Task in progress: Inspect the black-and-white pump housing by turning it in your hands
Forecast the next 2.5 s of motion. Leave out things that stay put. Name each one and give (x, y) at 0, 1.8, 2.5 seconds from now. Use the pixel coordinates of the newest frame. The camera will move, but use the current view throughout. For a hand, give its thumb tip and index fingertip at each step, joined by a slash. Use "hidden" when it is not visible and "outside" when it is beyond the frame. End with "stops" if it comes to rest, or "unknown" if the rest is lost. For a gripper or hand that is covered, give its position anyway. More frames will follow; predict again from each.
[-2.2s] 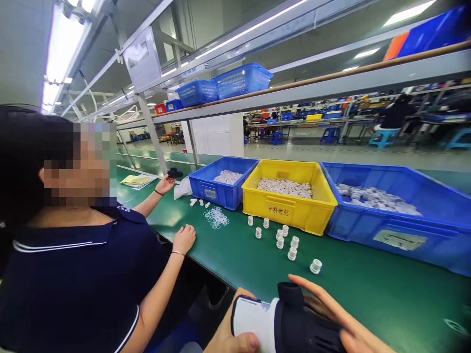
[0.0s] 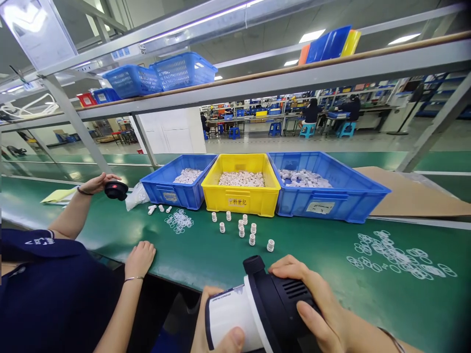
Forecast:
black-and-white pump housing: (259, 312) (289, 323) (292, 351)
left hand: (153, 248)/(149, 258) (137, 229)/(136, 232) (148, 237)/(147, 241)
right hand: (297, 302)/(277, 275) outside/(297, 302) outside/(294, 338)

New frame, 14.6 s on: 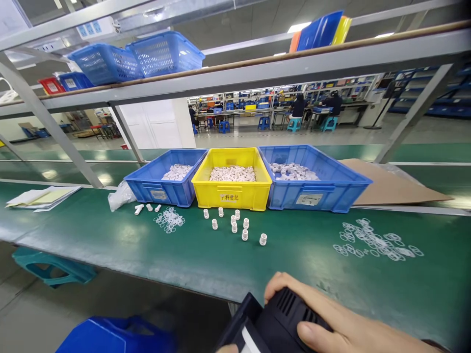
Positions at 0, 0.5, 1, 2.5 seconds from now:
black-and-white pump housing: (271, 327) (262, 308) (278, 344) outside
right hand: (294, 317)/(271, 299) (276, 261)/(254, 262) (285, 322)/(267, 305) outside/(283, 303)

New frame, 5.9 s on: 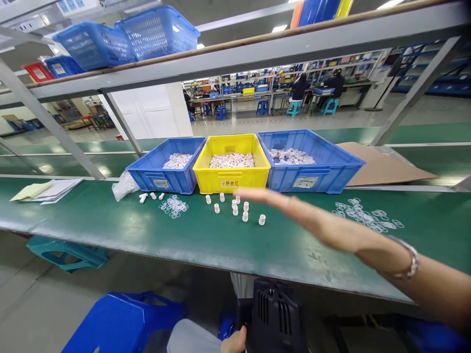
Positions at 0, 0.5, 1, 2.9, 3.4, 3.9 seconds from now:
black-and-white pump housing: hidden (266, 307) (251, 286) (252, 274) (248, 267) (252, 270)
right hand: (279, 201)/(241, 196) (236, 259)/(210, 256) (270, 299)/(248, 256) (275, 233)/(251, 222) (259, 211)/(240, 216) (251, 215)/(236, 228)

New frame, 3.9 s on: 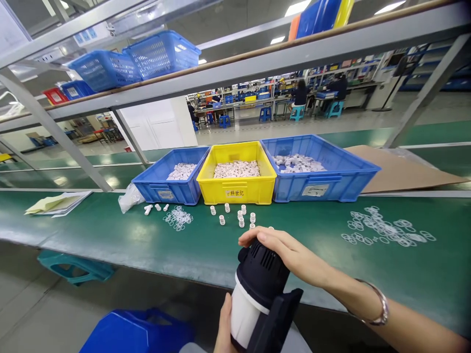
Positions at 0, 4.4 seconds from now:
black-and-white pump housing: (261, 296) outside
left hand: (230, 285)/(265, 293) outside/(256, 320)
right hand: (257, 232)/(242, 246) outside/(268, 314)

